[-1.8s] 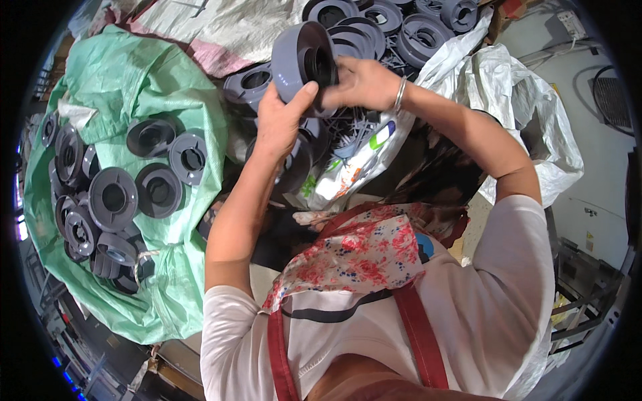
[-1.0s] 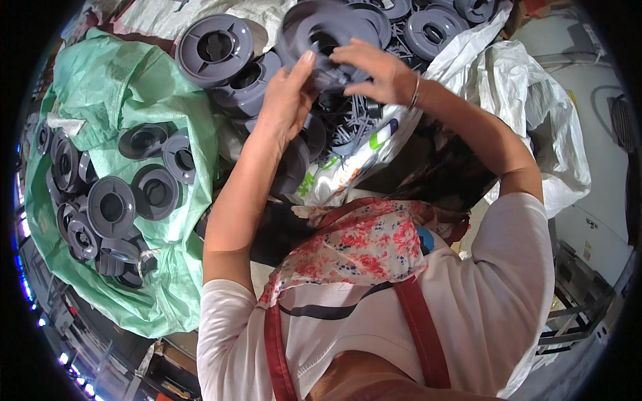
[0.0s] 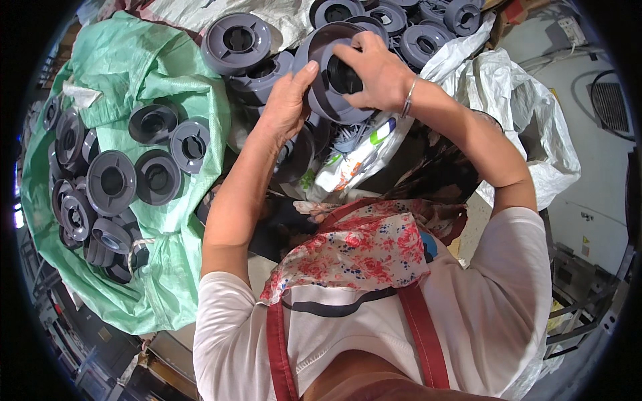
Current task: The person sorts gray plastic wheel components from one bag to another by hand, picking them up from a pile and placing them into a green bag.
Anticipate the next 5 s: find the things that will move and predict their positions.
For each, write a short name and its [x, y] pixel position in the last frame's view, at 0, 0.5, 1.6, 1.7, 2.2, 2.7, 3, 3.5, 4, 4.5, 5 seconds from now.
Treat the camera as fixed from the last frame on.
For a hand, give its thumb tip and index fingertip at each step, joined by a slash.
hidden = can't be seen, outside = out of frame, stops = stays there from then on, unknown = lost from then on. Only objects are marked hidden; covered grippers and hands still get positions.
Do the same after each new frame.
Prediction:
gray plastic wheel: [337, 73] [340, 76] [259, 37] [267, 24] [313, 15] stops
gray plastic wheel: [424, 44] [424, 44] [430, 41] [430, 37] [333, 57] [316, 58] [333, 63] [335, 62] [343, 71] [334, 80] [324, 61]
black plastic cap: [344, 73] [346, 72] [261, 34] [270, 30] [312, 12] stops
black plastic cap: hidden hidden hidden hidden hidden [371, 62] [346, 55] [343, 64] [346, 78] [337, 85] [337, 62]
left hand: [311, 62]/[328, 65] [304, 59]/[323, 62] [283, 53]/[258, 33] [298, 54]/[286, 41] [307, 64]/[311, 67] [319, 58]/[316, 59] [315, 60]/[324, 60] [314, 60]/[325, 60] [323, 66]/[328, 67] [312, 60]/[320, 67] [323, 64]/[316, 56]
right hand: [352, 92]/[338, 49] [349, 91]/[341, 46] [409, 55]/[416, 48] [407, 40]/[415, 37] [386, 85]/[383, 84] [380, 67]/[381, 64] [349, 71]/[345, 30] [348, 84]/[334, 43] [358, 93]/[336, 65] [349, 95]/[329, 70] [333, 71]/[345, 70]

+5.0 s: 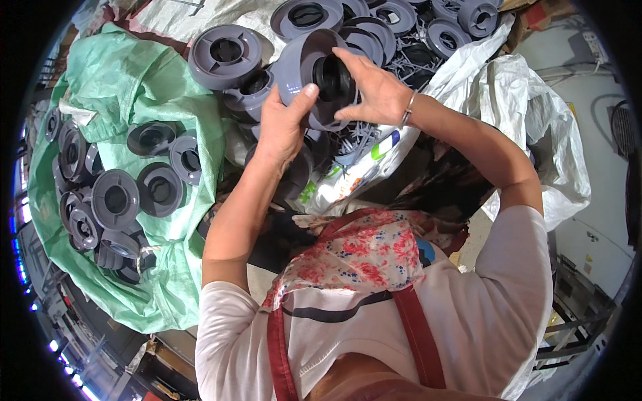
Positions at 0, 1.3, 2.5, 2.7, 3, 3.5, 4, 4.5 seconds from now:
gray plastic wheel: [316, 79] [246, 52] stops
gray plastic wheel: [446, 37] [316, 88] [324, 81] [332, 80] [393, 113] stops
gray plastic wheel: [393, 17] [393, 17] [393, 17] [393, 17] [393, 17] [327, 95] [320, 94] [335, 79]
black plastic cap: [332, 77] [248, 46] stops
black plastic cap: hidden [361, 106] [337, 78] [328, 75] [352, 88] [386, 109] [386, 109] hidden
left hand: [313, 87]/[307, 73] [305, 77]/[320, 84] [325, 97]/[322, 78] [349, 130]/[325, 71] [361, 139]/[351, 98] [322, 77]/[333, 83] [335, 90]/[331, 87] [310, 73]/[325, 71]
right hand: [326, 90]/[342, 82] [365, 125]/[367, 102] [347, 82]/[355, 92] [371, 55]/[380, 51] [408, 37]/[404, 33] [378, 75]/[380, 74] [412, 59]/[409, 50] [341, 90]/[346, 50]

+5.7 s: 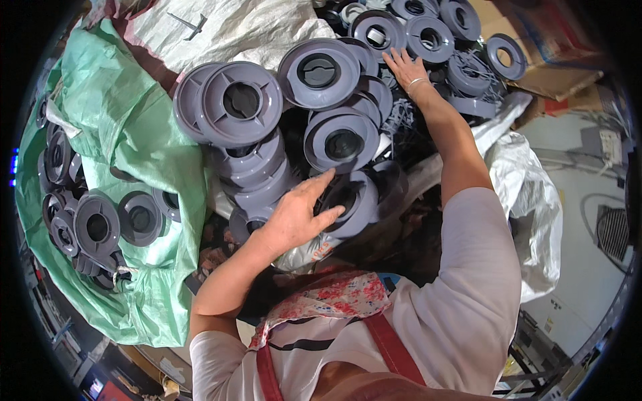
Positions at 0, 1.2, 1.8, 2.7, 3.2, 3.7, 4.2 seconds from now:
gray plastic wheel: [378, 35] [344, 133] [346, 172] [326, 154] [328, 156] [328, 156] hidden
gray plastic wheel: hidden [436, 45] [436, 45] [436, 45] [414, 111] [389, 166] [347, 151]
white plastic cap: hidden [350, 137] [356, 172] hidden hidden hidden hidden
left hand: [339, 211]/[329, 170] [310, 155]/[326, 139] [314, 165]/[337, 161] [342, 194]/[337, 160] [341, 140]/[312, 110] [367, 202]/[375, 141] [335, 198]/[338, 135]
right hand: [401, 68]/[386, 51] [344, 157]/[355, 115] [378, 185]/[337, 148] [419, 46]/[404, 35] [433, 97]/[416, 66] [381, 41]/[389, 24] [390, 52]/[393, 39]

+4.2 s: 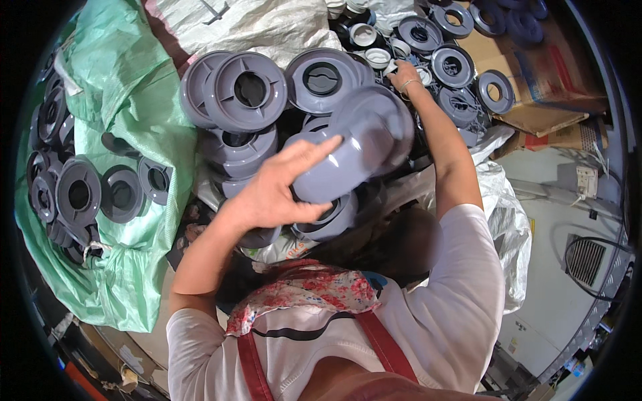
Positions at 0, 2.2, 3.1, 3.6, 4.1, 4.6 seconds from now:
gray plastic wheel: [343, 160] [320, 144] hidden hidden hidden hidden
gray plastic wheel: hidden hidden [327, 147] [333, 156] [335, 144] [338, 155]
white plastic cap: [391, 68] [339, 140] hidden hidden hidden hidden
black plastic cap: hidden hidden hidden [397, 75] [346, 166] [356, 142]
left hand: [324, 202]/[337, 145] [322, 192]/[311, 133] [308, 147]/[318, 144] [322, 151]/[331, 148] [315, 153]/[331, 143] [310, 160]/[331, 150]
right hand: [389, 74]/[394, 63] [347, 125]/[338, 161] [412, 92]/[414, 92] [399, 80]/[406, 74] [335, 172]/[337, 131] [350, 187]/[350, 121]

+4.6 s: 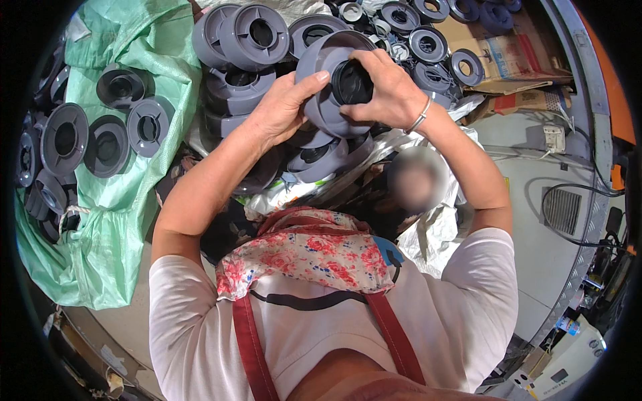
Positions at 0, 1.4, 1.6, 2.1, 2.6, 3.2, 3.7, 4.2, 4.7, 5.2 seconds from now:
gray plastic wheel: [340, 83] [254, 35] stops
gray plastic wheel: hidden [354, 79] [355, 100] [354, 119] [358, 87] [350, 101] [300, 41] [308, 40] stops
gray plastic wheel: hidden [434, 76] [434, 76] [434, 76] [434, 76] [434, 76] [434, 76] [434, 84] [388, 94] [366, 74]
black plastic cap: [351, 82] [288, 36] [288, 36] [288, 36] [288, 36] [288, 36] hidden hidden hidden hidden
black plastic cap: hidden hidden hidden hidden [373, 89] [359, 103] [306, 41] [313, 36] stops
left hand: [325, 72]/[337, 76] [322, 66]/[333, 83] [329, 74]/[334, 79] [358, 119]/[337, 87] [352, 80]/[353, 73] [340, 94]/[347, 86] [309, 84]/[314, 40] [326, 88]/[337, 63] [357, 118]/[359, 94] [345, 71]/[348, 79]
right hand: [350, 111]/[353, 55] [380, 102]/[381, 92] [377, 79]/[377, 77] [387, 111]/[387, 110] [381, 76]/[386, 69] [367, 120]/[352, 81] [407, 81]/[416, 75] [418, 98]/[426, 90] [395, 89]/[391, 83] [400, 88]/[407, 83]

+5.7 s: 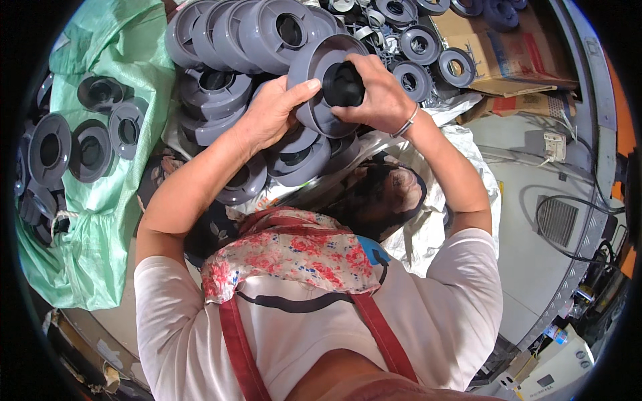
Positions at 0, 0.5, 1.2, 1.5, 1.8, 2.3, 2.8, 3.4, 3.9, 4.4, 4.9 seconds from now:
gray plastic wheel: [332, 85] [313, 78] [221, 32] [221, 32] [221, 32] [221, 32] [221, 32] [221, 32] [221, 32] [221, 32] hidden
gray plastic wheel: [410, 82] [410, 82] [410, 84] [390, 84] [326, 97] [326, 94] [327, 98] [319, 123] [313, 153] [269, 139] [109, 117]
black plastic cap: [343, 84] [328, 78] [213, 28] [213, 28] [213, 28] [213, 28] [213, 28] [213, 28] [213, 28] [213, 28] hidden
black plastic cap: hidden hidden hidden hidden hidden [381, 68] [339, 96] [331, 124] [323, 141] [287, 123] hidden
left hand: [315, 80]/[326, 81] [318, 92]/[319, 73] [275, 79]/[275, 41] [318, 107]/[313, 88] [317, 89]/[321, 95] [320, 87]/[323, 94] [311, 81]/[326, 85] [310, 103]/[323, 103] [289, 107]/[309, 106] [274, 147]/[273, 124] [161, 161]/[92, 113]
right hand: [341, 117]/[348, 58] [337, 91]/[352, 106] [381, 93]/[403, 83] [379, 98]/[385, 88] [368, 85]/[370, 80] [392, 65]/[397, 64] [342, 122]/[337, 71] [353, 135]/[316, 116] [349, 151]/[306, 130] [281, 145]/[290, 122] [318, 70]/[308, 97]

